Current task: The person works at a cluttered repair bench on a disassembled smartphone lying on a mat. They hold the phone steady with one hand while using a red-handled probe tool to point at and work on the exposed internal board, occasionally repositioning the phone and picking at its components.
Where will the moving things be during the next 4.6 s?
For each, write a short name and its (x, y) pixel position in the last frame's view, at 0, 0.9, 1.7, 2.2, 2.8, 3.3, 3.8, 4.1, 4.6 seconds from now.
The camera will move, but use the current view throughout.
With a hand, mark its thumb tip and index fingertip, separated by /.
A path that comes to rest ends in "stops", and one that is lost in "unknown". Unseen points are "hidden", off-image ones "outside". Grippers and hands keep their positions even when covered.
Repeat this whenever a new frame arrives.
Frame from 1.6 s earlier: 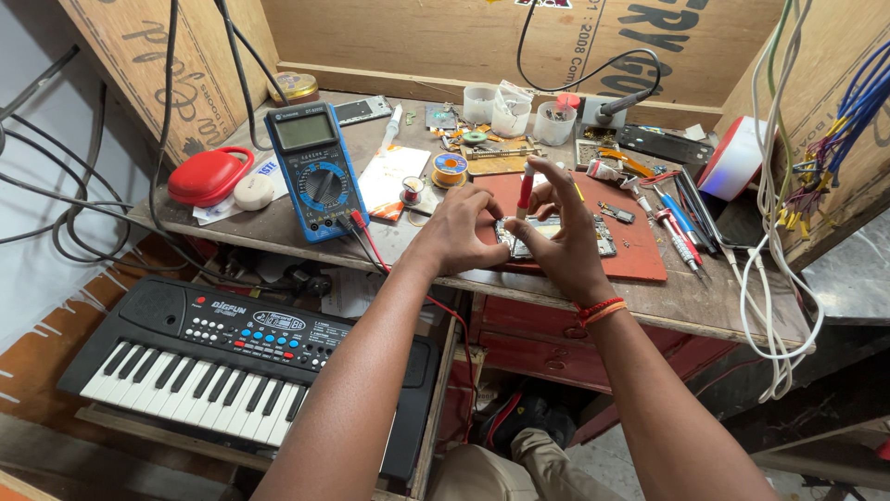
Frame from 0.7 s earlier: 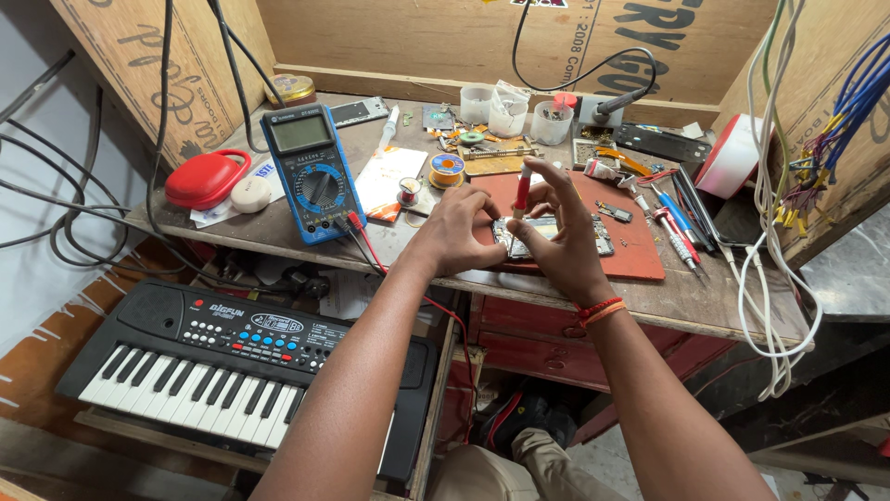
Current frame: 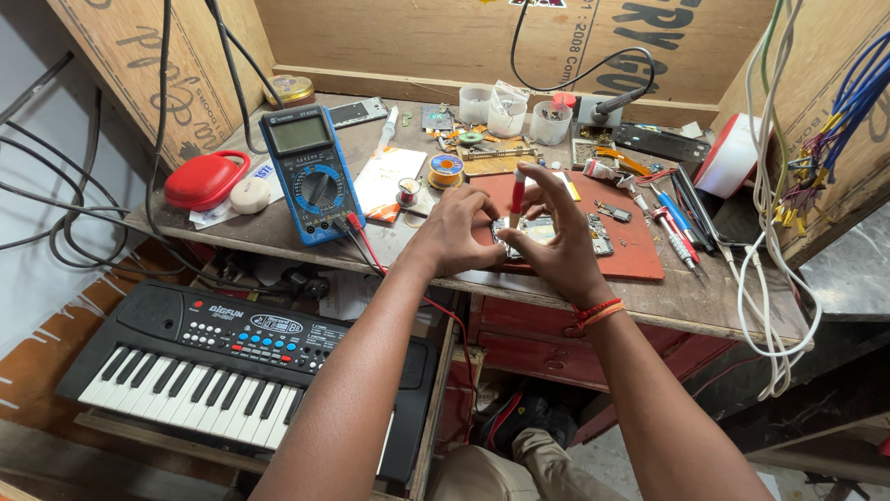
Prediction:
red-handled precision screwdriver: (516, 205) (521, 200) (543, 188) (537, 225) (519, 249) (513, 254) (584, 215) (662, 227) (656, 227)
right hand: (501, 234)/(524, 167) (502, 232)/(527, 163) (527, 213)/(561, 148) (521, 242)/(527, 237) (516, 262)/(517, 250) (521, 259)/(517, 247) (576, 221)/(572, 211) (641, 228)/(643, 226) (633, 234)/(637, 233)

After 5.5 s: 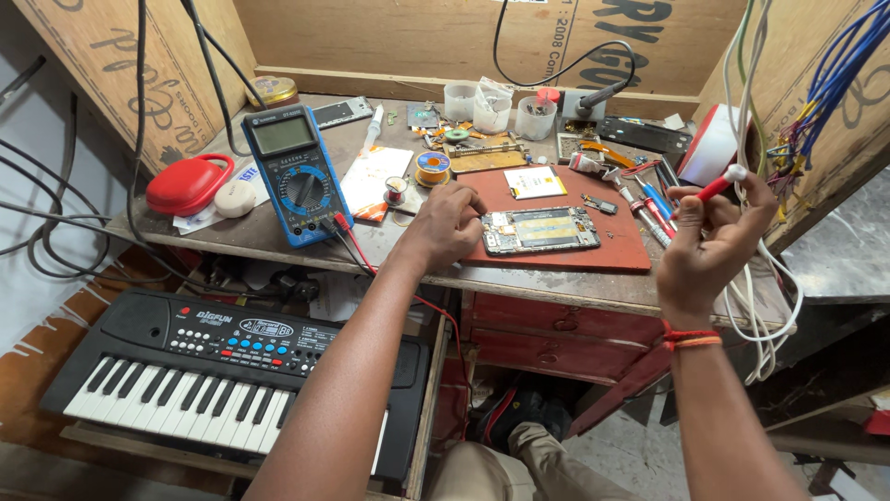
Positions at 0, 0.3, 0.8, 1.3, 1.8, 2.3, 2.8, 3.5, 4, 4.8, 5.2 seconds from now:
red-handled precision screwdriver: (706, 193) (592, 170) (544, 177) (546, 177) (548, 175) (542, 180) (533, 183) (528, 182) (536, 182) stops
left hand: (473, 222)/(479, 215) (476, 224)/(477, 215) (480, 224)/(480, 215) (495, 232)/(481, 217) stops
right hand: (692, 199)/(727, 183) (576, 174)/(628, 136) (529, 178)/(562, 144) (533, 178)/(561, 146) (534, 178)/(562, 145) (525, 182)/(557, 145) (517, 187)/(542, 145) (524, 194)/(542, 138) (530, 197)/(554, 144) stops

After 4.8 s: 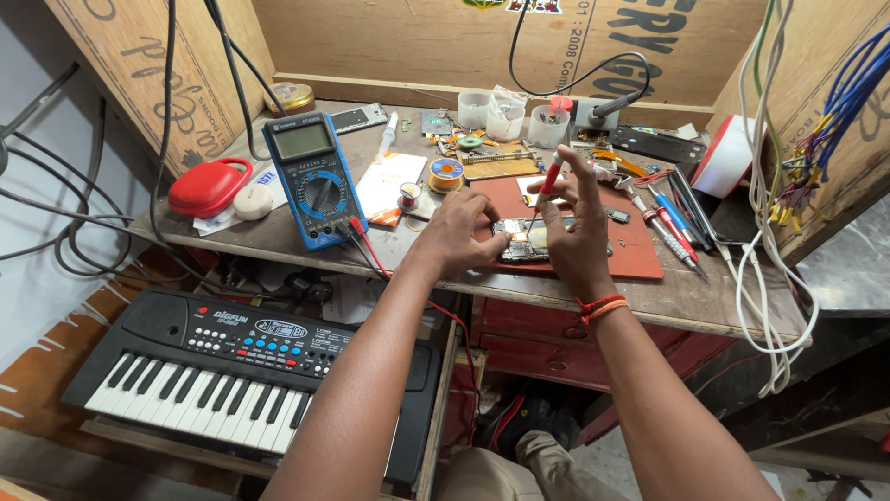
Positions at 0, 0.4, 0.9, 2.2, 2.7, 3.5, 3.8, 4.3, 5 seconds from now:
red-handled precision screwdriver: (545, 188) (547, 188) (547, 185) (538, 190) (538, 190) (548, 186) (549, 185) (553, 184) (564, 183)
right hand: (540, 203)/(563, 150) (537, 206)/(562, 149) (539, 203)/(563, 148) (533, 208)/(554, 146) (529, 206)/(550, 150) (542, 201)/(566, 146) (539, 203)/(563, 147) (545, 204)/(569, 149) (557, 198)/(590, 146)

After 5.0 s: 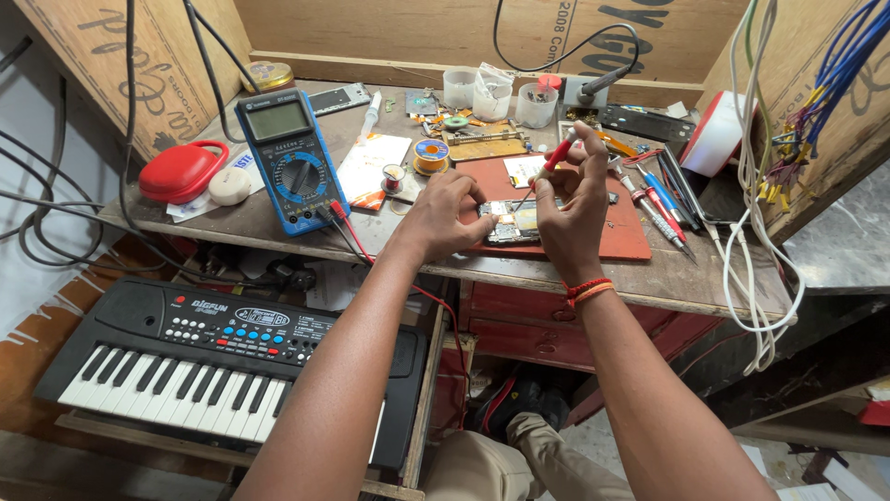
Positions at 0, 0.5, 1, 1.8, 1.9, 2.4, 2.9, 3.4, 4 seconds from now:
red-handled precision screwdriver: (551, 163) (563, 158) (533, 202) (517, 201) (516, 203) (536, 194) (529, 204) (527, 208) (523, 199)
right hand: (544, 179)/(577, 124) (544, 171)/(540, 156) (517, 217)/(521, 205) (513, 215)/(533, 210) (507, 216)/(532, 213) (528, 207)/(528, 202) (521, 216)/(516, 204) (522, 217)/(518, 209) (517, 210)/(519, 204)

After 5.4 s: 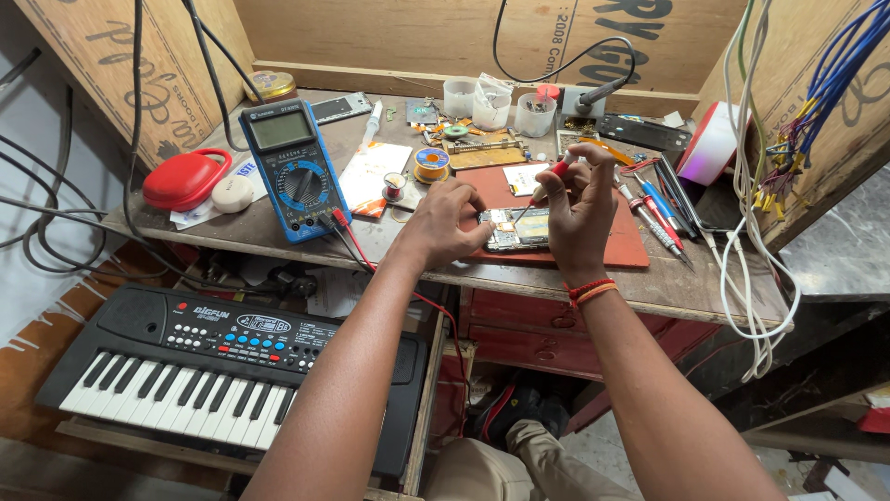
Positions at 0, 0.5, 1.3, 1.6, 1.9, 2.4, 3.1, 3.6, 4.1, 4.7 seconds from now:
red-handled precision screwdriver: (549, 180) (549, 180) (535, 176) (533, 177) (535, 177) (573, 174) (526, 208) (515, 204) (511, 206) (508, 207)
right hand: (538, 172)/(567, 152) (537, 174)/(567, 153) (524, 189)/(549, 137) (520, 193)/(550, 137) (524, 193)/(553, 134) (557, 182)/(574, 139) (521, 226)/(529, 216) (520, 224)/(534, 212) (516, 225)/(529, 206) (501, 231)/(531, 209)

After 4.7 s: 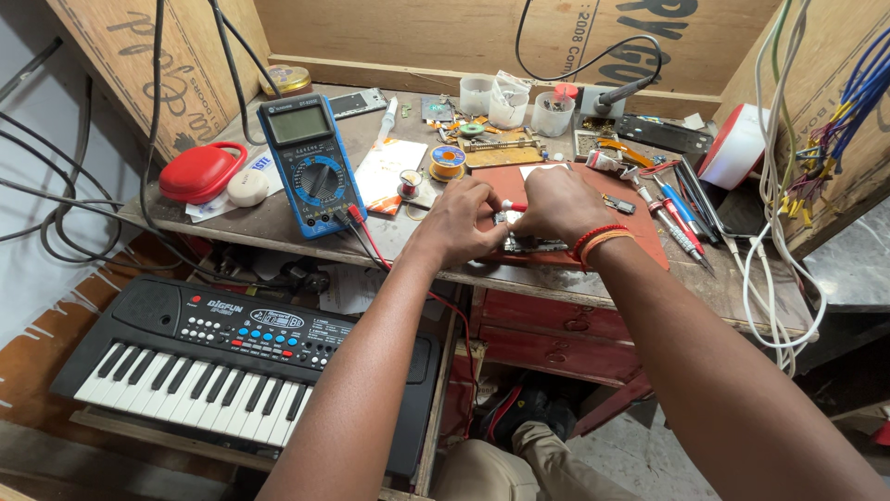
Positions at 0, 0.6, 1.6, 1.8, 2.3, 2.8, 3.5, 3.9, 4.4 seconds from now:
red-handled precision screwdriver: (521, 207) (546, 203) (645, 211) (646, 218) (656, 211) (579, 143) (538, 181) stops
left hand: (508, 227)/(494, 210) (506, 229)/(493, 213) (498, 223)/(489, 213) (499, 223)/(490, 215) (491, 220)/(489, 213) (483, 216)/(488, 212) (489, 218)/(490, 213) stops
right hand: (514, 231)/(544, 209) (542, 221)/(553, 215) (631, 222)/(641, 221) (631, 231)/(638, 231) (635, 222)/(640, 220) (570, 152)/(595, 104) (528, 181)/(556, 157) stops

